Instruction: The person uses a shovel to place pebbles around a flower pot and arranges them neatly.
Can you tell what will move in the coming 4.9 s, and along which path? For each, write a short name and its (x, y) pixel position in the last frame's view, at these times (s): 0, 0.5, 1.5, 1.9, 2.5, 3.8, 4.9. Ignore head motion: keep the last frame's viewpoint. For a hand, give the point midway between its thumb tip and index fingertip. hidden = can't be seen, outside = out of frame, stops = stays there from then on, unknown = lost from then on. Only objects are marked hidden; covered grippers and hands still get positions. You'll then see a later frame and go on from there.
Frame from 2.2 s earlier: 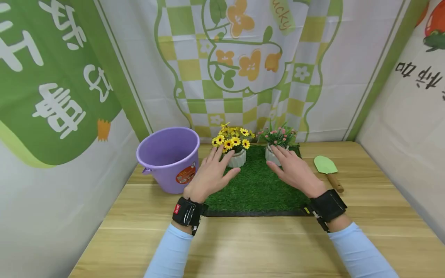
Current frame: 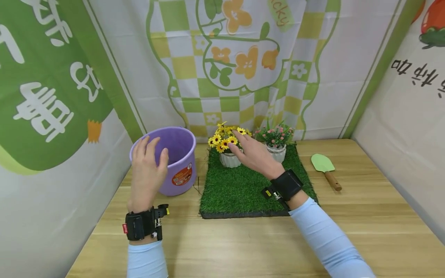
left hand: (159, 145) (144, 148) (131, 150) (126, 150) (121, 151) (124, 153) (129, 156)
right hand: (225, 139) (217, 141) (206, 143) (201, 144) (194, 141) (187, 141) (185, 146)

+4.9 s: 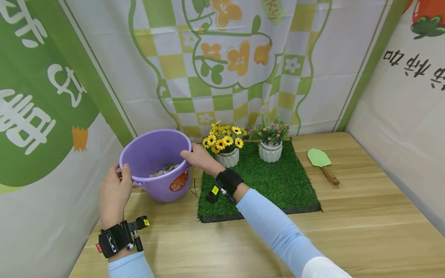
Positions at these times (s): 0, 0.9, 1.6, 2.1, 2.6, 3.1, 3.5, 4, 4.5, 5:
purple plastic bucket: (158, 165) (156, 168) (156, 167) (157, 167) (156, 165) (158, 165) (159, 164) (162, 165) (167, 167) (172, 170)
left hand: (119, 163) (117, 165) (117, 167) (118, 169) (116, 169) (116, 170) (117, 169) (120, 168) (124, 170) (129, 172)
right hand: (178, 149) (180, 151) (181, 150) (182, 149) (182, 145) (182, 143) (184, 143) (187, 143) (192, 143) (200, 140)

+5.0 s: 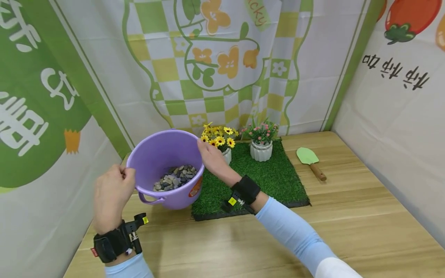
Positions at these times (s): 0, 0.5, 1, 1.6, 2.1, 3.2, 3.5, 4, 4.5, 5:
purple plastic bucket: (166, 169) (171, 173) (175, 175) (178, 182) (180, 184) stops
left hand: (124, 172) (129, 174) (132, 177) (131, 184) (133, 187) (140, 187) (141, 184) (140, 175) stops
right hand: (193, 140) (198, 145) (201, 151) (204, 157) (204, 162) (204, 162) (205, 160) (220, 151) (234, 147) (243, 148)

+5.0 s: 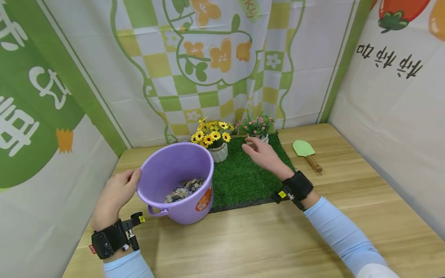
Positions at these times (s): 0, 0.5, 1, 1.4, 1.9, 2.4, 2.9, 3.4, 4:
right hand: (238, 142) (243, 144) (252, 144) (263, 143) (277, 144) (289, 143) (297, 146) (299, 149) (301, 156)

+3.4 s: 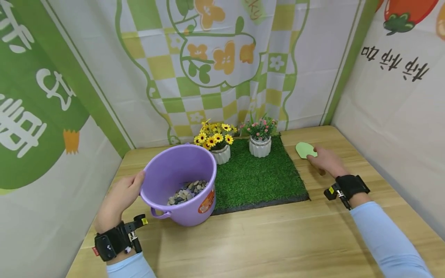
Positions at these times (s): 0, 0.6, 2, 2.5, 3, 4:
green shovel with wooden handle: (309, 157) (310, 157) (309, 156) (309, 155) (313, 155) (311, 146)
right hand: (302, 152) (304, 158) (301, 166) (302, 165) (308, 164) (307, 153)

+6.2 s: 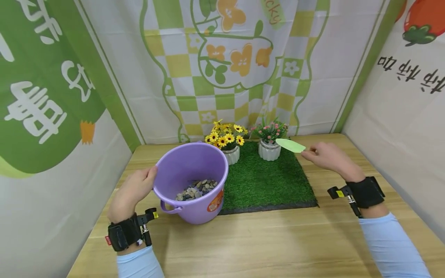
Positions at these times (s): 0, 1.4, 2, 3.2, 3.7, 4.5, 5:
green shovel with wooden handle: (302, 150) (280, 142) (273, 140) (253, 139) (245, 139) (231, 143) (225, 147)
right hand: (298, 157) (283, 146) (273, 145) (257, 143) (250, 142) (237, 145) (228, 150)

